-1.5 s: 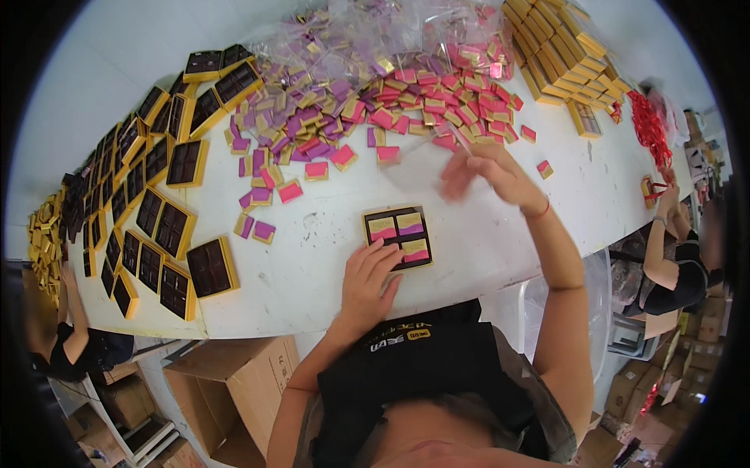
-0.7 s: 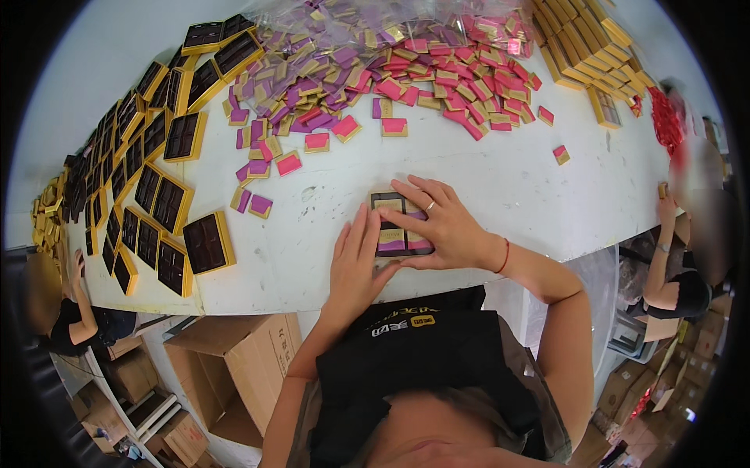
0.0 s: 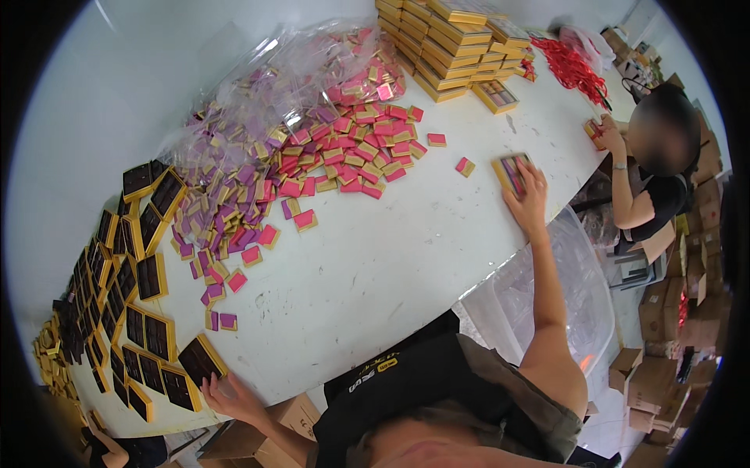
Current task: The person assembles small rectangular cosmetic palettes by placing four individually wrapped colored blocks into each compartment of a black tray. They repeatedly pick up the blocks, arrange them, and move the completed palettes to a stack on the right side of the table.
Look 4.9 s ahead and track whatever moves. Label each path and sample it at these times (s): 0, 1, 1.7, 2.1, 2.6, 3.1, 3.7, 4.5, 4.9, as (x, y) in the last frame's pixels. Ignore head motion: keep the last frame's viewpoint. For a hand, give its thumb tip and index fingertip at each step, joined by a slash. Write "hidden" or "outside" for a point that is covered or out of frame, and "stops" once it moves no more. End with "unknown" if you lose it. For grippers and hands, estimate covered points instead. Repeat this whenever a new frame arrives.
black tray with gold rim: (511, 175) (485, 102) stops
black tray with gold rim: (203, 360) (337, 302) (326, 290) (318, 300) stops
clear plastic lid: (511, 174) (483, 101) stops
pink and gold wrapped block: (465, 167) (403, 234) (310, 276) (314, 285) (325, 283) stops
purple and gold wrapped block: (289, 208) (289, 208) (289, 208) (289, 208) (290, 205) (304, 268) (314, 298) stops
pink and gold wrapped block: (305, 220) (305, 220) (305, 220) (305, 220) (305, 220) (305, 220) (305, 220) (329, 295) (335, 304)
left hand: (227, 376)/(212, 376) (360, 328)/(325, 302) (366, 307)/(351, 311) (348, 324)/(329, 302) (363, 325)/(328, 289) (354, 325)/(294, 293) (353, 326)/(306, 293) (353, 327)/(312, 294) (353, 326)/(303, 291)
right hand: (506, 192)/(518, 166) (396, 236)/(398, 231) (327, 262)/(315, 267) (339, 276)/(321, 277) (297, 207)/(285, 195) (308, 269)/(303, 258) (331, 289)/(320, 291) (336, 288)/(314, 285) (338, 295)/(324, 289)

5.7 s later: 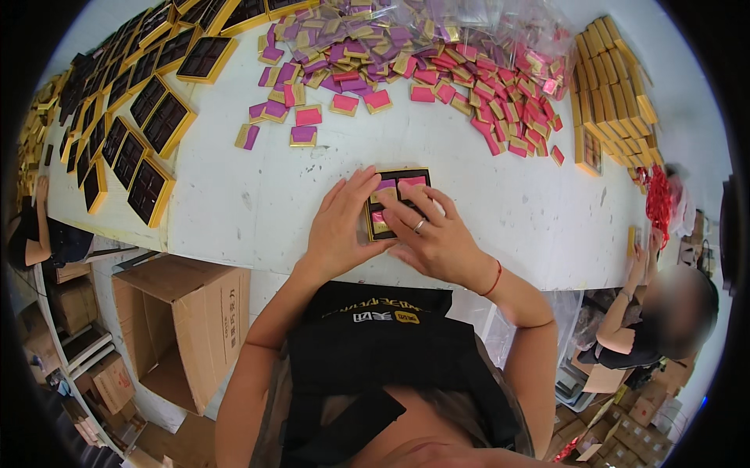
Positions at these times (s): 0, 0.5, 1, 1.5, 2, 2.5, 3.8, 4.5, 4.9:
black tray with gold rim: (398, 205) (399, 208) (399, 204) (401, 201) (400, 204) (401, 203) (395, 215) (425, 226) (529, 214)
clear plastic lid: hidden hidden hidden hidden hidden hidden (391, 216) (424, 227) (532, 213)
purple and gold wrapped block: (304, 136) (301, 136) (405, 163) (414, 214) (414, 220) (417, 216) hidden hidden hidden
left hand: (390, 242)/(379, 177) (386, 242)/(378, 185) (388, 243)/(381, 184) (385, 242)/(380, 183) (387, 243)/(380, 186) (388, 241)/(382, 183) (354, 250)/(340, 197) (371, 253)/(371, 204) (369, 256)/(372, 221)
right hand: (396, 247)/(391, 222) (307, 146)/(301, 132) (416, 166)/(397, 143) (423, 220)/(421, 202) (422, 240)/(411, 222) (404, 58)/(377, 23) (370, 259)/(362, 206) (393, 262)/(401, 214) (490, 234)/(511, 201)

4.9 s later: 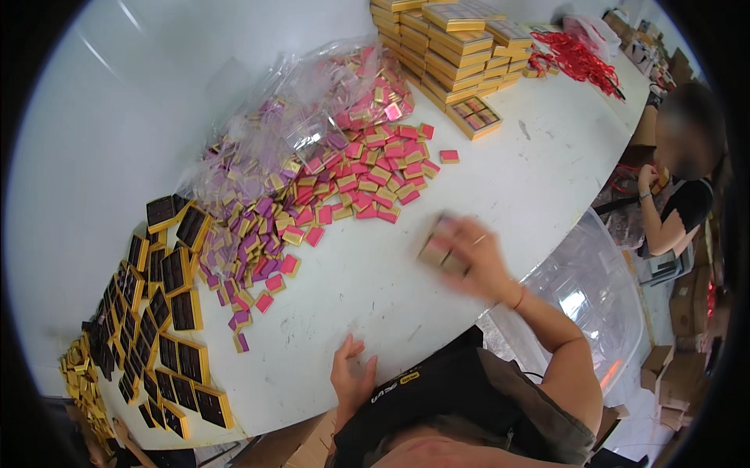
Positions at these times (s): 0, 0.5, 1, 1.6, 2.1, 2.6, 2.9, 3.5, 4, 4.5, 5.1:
black tray with gold rim: (449, 246) (509, 97) (519, 101) (504, 103) stops
black tray with gold rim: (185, 310) (185, 310) (185, 310) (185, 310) (235, 374) (331, 353) (342, 348) (329, 365) (332, 361) (323, 365) (332, 357)
clear plastic lid: (449, 245) (509, 96) (519, 100) (504, 101) stops
pink and gold wrapped block: hidden hidden hidden hidden hidden hidden (422, 210) (369, 314) (372, 323) stops
purple and gold wrapped block: (240, 343) (240, 343) (240, 343) (240, 343) (270, 329) (346, 265) (346, 265) (346, 265) (346, 265) (351, 328) (357, 333)
left hand: (377, 360)/(356, 339) (380, 343)/(372, 330) (374, 341)/(371, 333) (299, 340)/(280, 331) (270, 366)/(257, 353) (396, 345)/(377, 321) (386, 361)/(359, 306) (353, 348)/(341, 329) (386, 363)/(348, 333) (389, 364)/(334, 327) (390, 362)/(353, 331)
right hand: (450, 274)/(438, 241) (504, 98)/(505, 87) (515, 75)/(512, 77) (466, 138)/(462, 118) (405, 234)/(384, 205) (402, 207)/(406, 179) (415, 218)/(426, 203) (379, 302)/(357, 306) (390, 322)/(371, 322) (367, 328)/(346, 323) (378, 264)/(369, 249)

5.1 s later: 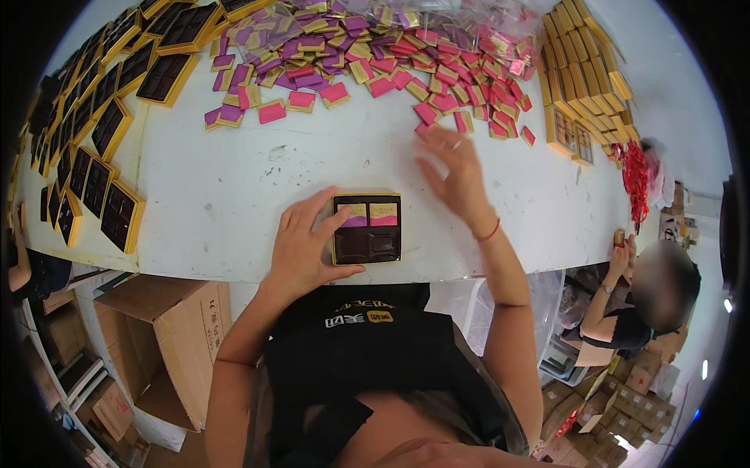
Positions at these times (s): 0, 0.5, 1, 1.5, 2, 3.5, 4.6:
black tray with gold rim: (367, 228) (365, 230) (363, 229) (360, 228) (361, 229) (375, 229) (393, 236)
clear plastic lid: hidden hidden hidden hidden hidden (340, 207) (395, 240)
pink and gold wrapped block: (427, 132) (389, 221) (362, 236) (354, 247) (358, 244) (353, 246) (352, 246)
left hand: (355, 266)/(349, 210) (356, 267)/(349, 209) (355, 267)/(349, 208) (355, 267)/(349, 208) (356, 264)/(358, 246) (329, 220)/(331, 202) (287, 212)/(288, 192)
right hand: (417, 163)/(423, 143) (402, 231)/(379, 211) (376, 249)/(353, 237) (373, 253)/(357, 240) (345, 111)/(342, 98) (387, 276)/(384, 240) (381, 270)/(356, 231)

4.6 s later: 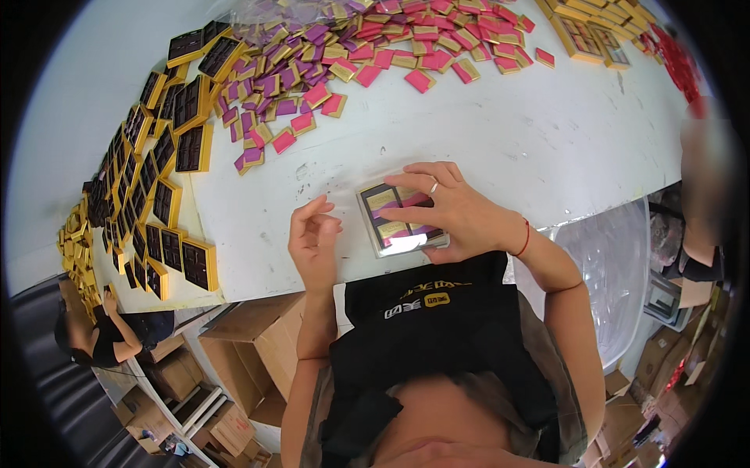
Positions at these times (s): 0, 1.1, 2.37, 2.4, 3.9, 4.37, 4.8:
black tray with gold rim: (401, 216) (592, 34) (585, 32) stops
black tray with gold rim: (199, 263) (303, 217) (409, 182) (407, 183) (403, 190) (407, 189) (410, 187)
clear plastic lid: (401, 220) (593, 33) (587, 30) stops
left hand: (327, 219)/(322, 201) (309, 254)/(294, 252) (418, 222)/(385, 177) (417, 223)/(386, 175) (416, 227)/(366, 164) (417, 224)/(381, 169) (415, 225)/(384, 181)
right hand: (431, 248)/(387, 218) (571, 42)/(593, 28) (412, 157)/(393, 154) (414, 156)/(394, 152) (404, 184)/(388, 174) (417, 191)/(394, 177) (431, 82)/(431, 72)

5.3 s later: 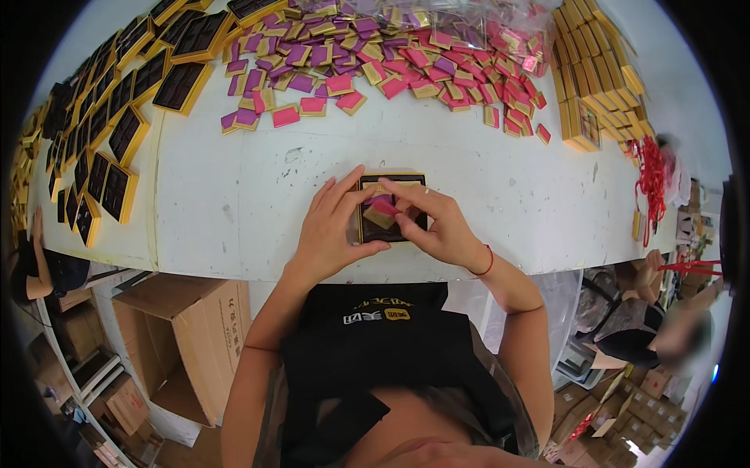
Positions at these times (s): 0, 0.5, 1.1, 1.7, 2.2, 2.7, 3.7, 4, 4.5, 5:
black tray with gold rim: (391, 208) (392, 208) (389, 218) (379, 213) (379, 214) (386, 211) (383, 214) (374, 215) (353, 213) (357, 216)
clear plastic lid: hidden hidden hidden hidden hidden hidden (351, 202) (366, 215) (347, 214) (355, 217)
pink and gold wrapped block: (407, 195) (407, 195) (407, 195) (407, 195) (407, 195) (407, 195) (396, 194) (388, 197) hidden hidden
purple and gold wrapped block: (375, 193) (375, 193) (375, 193) (375, 193) (375, 193) (375, 193) (366, 198) (358, 197) hidden hidden
pink and gold wrapped block: (381, 212) (377, 220) (379, 235) (369, 229) (369, 229) (369, 229) (365, 229) (357, 227) (337, 225) (337, 226)
purple and gold wrapped block: (443, 68) (443, 68) (443, 68) (440, 162) (396, 226) (400, 226) (400, 230) (390, 228) (365, 230) (366, 233)
left hand: (384, 247)/(371, 192) (379, 223)/(379, 206) (380, 255)/(388, 222) (372, 251)/(370, 228) (370, 252)/(368, 232) (385, 79)/(379, 54) (340, 245)/(324, 164) (344, 249)/(336, 170) (339, 244)/(322, 166) (340, 254)/(332, 178)
right hand: (406, 217)/(385, 185) (393, 243)/(399, 185) (451, 88)/(453, 64) (439, 160)/(436, 144) (406, 228)/(405, 216) (399, 247)/(409, 204) (382, 255)/(365, 197) (388, 256)/(369, 210) (362, 255)/(350, 210) (364, 252)/(351, 208)

